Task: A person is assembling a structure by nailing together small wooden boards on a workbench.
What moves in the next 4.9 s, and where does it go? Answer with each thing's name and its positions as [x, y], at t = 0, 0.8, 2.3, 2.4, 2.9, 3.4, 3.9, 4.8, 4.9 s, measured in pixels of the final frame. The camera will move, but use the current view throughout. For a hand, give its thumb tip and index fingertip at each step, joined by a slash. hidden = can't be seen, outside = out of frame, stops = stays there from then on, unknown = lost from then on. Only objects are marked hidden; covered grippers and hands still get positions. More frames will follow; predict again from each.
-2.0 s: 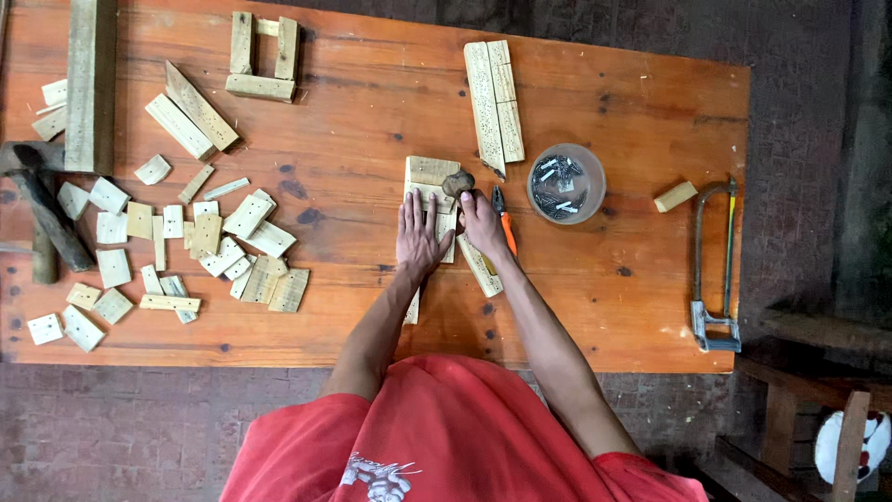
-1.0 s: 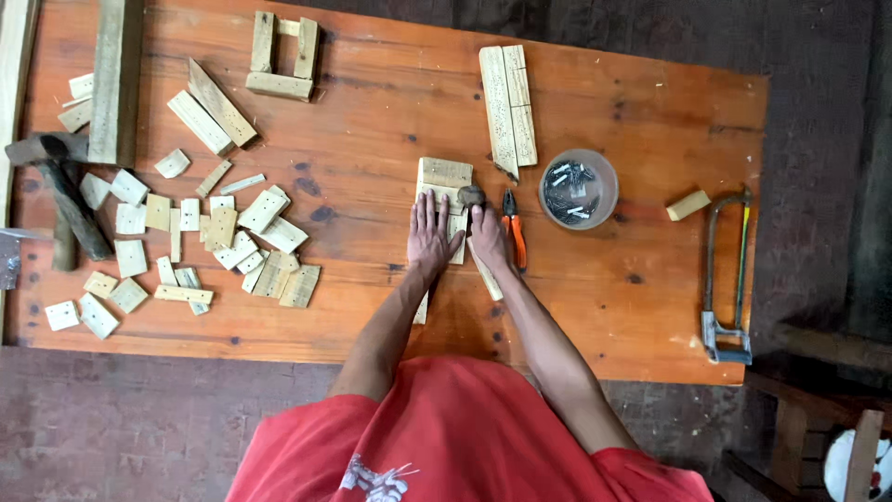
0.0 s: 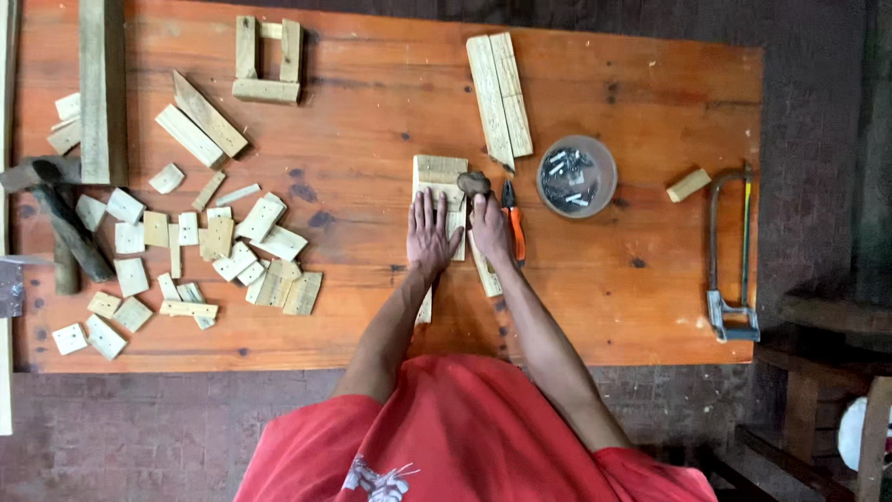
yellow-handled hammer: [481, 208] [530, 242] [565, 264] stops
left hand: [464, 224]/[443, 189] [466, 224]/[456, 186] [548, 226]/[547, 223] [548, 224]/[547, 222] [551, 217]/[551, 217] [547, 218]/[546, 219] [547, 218]/[544, 221] [577, 218]/[577, 215] [579, 223]/[577, 221]
right hand: [480, 191]/[476, 201] [520, 241]/[531, 237] [586, 190]/[586, 189] [575, 184]/[577, 183] [567, 177]/[564, 180] [572, 179]/[571, 175] [566, 183]/[568, 179] [572, 202]/[571, 201] [570, 209]/[570, 207]

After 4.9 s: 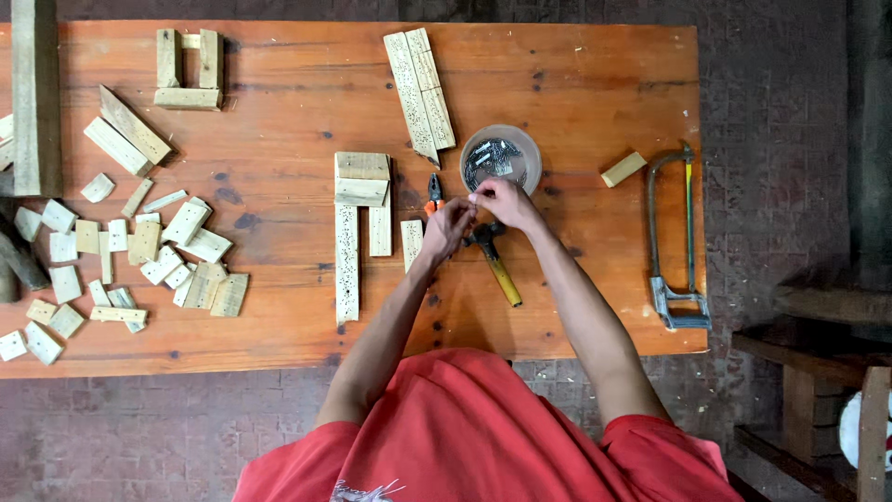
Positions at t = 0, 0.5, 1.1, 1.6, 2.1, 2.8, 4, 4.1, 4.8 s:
yellow-handled hammer: [495, 259] [495, 259] [498, 252] [502, 256] [457, 239] [397, 208] [387, 206] [383, 204] [372, 202]
small metal nail: [471, 199] [455, 220] [402, 235] [360, 220] [347, 211] [337, 182] stops
left hand: [477, 212]/[478, 210] [456, 229]/[457, 225] [413, 241]/[411, 237] [370, 230]/[373, 223] [357, 217]/[358, 211] [339, 185]/[342, 180] stops
right hand: [471, 198]/[473, 197] [458, 221]/[458, 214] [468, 245]/[480, 242] [482, 259]/[499, 249] [433, 238]/[446, 233] [369, 196]/[373, 194] [362, 189]/[364, 196] [357, 187]/[359, 194] [341, 191]/[346, 201]

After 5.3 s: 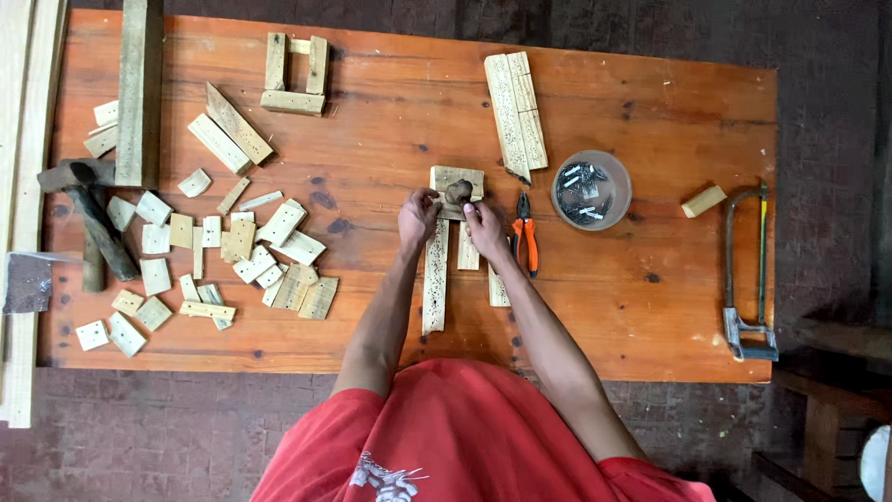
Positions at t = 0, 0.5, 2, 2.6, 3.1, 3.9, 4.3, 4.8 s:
yellow-handled hammer: [472, 216] [466, 210] [474, 222] [556, 286] [561, 284] [560, 292] stops
left hand: [441, 205]/[438, 197] [452, 239]/[424, 219] [453, 245]/[426, 222] [456, 250]/[434, 228] [493, 282]/[483, 265] [520, 304]/[509, 292] [494, 302]/[485, 290] [482, 301]/[478, 289]
right hand: [469, 204]/[465, 212] [460, 199]/[459, 205] [472, 212]/[466, 219] [550, 286]/[561, 276] [557, 289]/[568, 277] [521, 313]/[525, 299] [528, 312]/[532, 300] [473, 294]/[474, 287]

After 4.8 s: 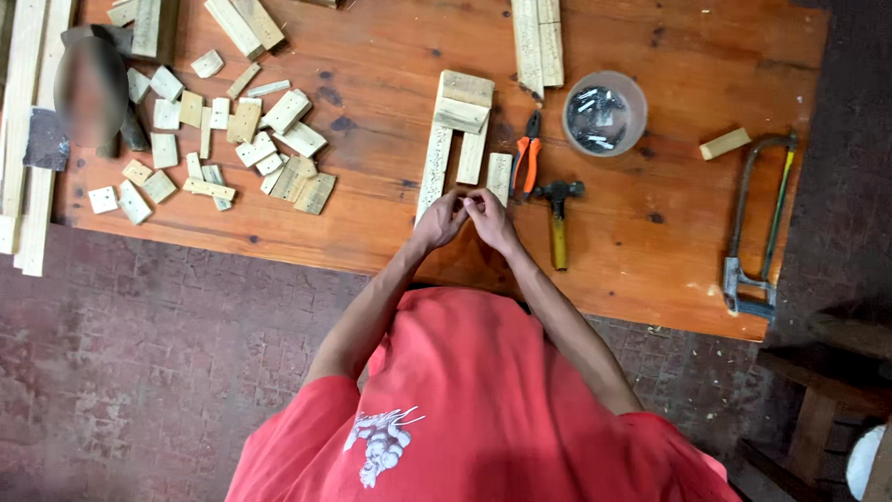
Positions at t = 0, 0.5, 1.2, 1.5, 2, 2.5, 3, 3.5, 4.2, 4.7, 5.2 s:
small pale wooden block with drilled holes: [269, 163] [269, 163] [269, 163] [263, 162] [266, 161] [341, 180] [431, 171] [452, 150] stops
left hand: [471, 205]/[469, 195] [322, 192]/[324, 185] [255, 182]/[247, 164] [248, 176]/[239, 156] [248, 174]/[253, 167] [317, 190]/[314, 160] [410, 177]/[403, 148] [440, 159]/[431, 137] [432, 153]/[424, 139] [466, 162]/[466, 162] [539, 159]/[536, 159]
right hand: [464, 200]/[466, 195] [334, 188]/[341, 180] [254, 180]/[265, 154] [242, 177]/[256, 146] [251, 176]/[261, 147] [333, 193]/[342, 161] [436, 189]/[450, 160] [467, 162]/[474, 136] [468, 162]/[481, 139] [506, 180]/[511, 175] [591, 145]/[593, 141]

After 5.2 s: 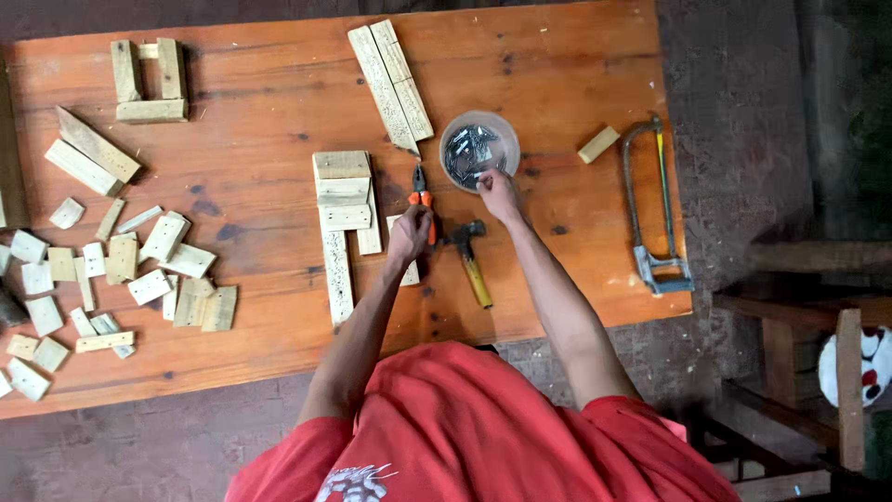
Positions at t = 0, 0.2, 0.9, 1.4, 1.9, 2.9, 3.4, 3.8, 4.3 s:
small metal nail: hidden hidden hidden hidden hidden [433, 195] [419, 218] [419, 226] [361, 211]
left hand: [430, 214]/[429, 213] [442, 207]/[440, 205] [439, 204]/[439, 204] [443, 208]/[444, 209] [435, 215]/[436, 215] [435, 197]/[434, 191] [428, 224]/[429, 222] [424, 234]/[424, 229] [370, 213]/[370, 212]
right hand: [478, 183]/[479, 179] [478, 175]/[477, 171] [466, 166]/[469, 162] [481, 164]/[478, 162] [469, 165]/[471, 164] [438, 202]/[436, 194] [448, 238]/[452, 230] [462, 262]/[477, 246] [454, 237]/[462, 236]

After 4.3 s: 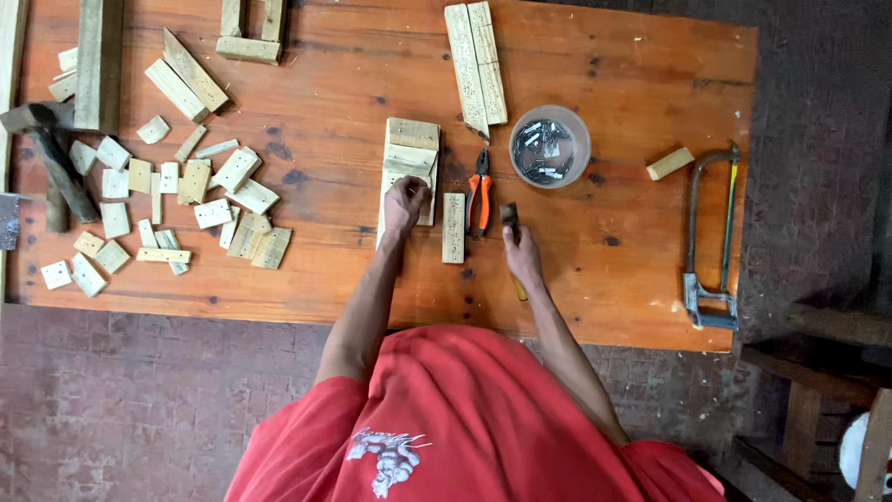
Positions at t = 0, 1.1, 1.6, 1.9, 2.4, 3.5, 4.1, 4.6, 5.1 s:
yellow-handled hammer: [516, 243] [447, 203] [446, 201] [441, 200] [441, 198] [434, 202] [429, 204] [435, 197] [432, 205]
left hand: [429, 189]/[428, 189] [416, 182]/[417, 179] [416, 181]/[416, 180] [417, 184]/[416, 180] [416, 183]/[416, 179] [414, 222]/[398, 186] [414, 234]/[399, 186] stops
right hand: [505, 228]/[511, 230] [438, 181]/[433, 192] [439, 179]/[434, 190] [436, 177]/[429, 191] [436, 184]/[432, 198] [428, 183]/[426, 203] stops

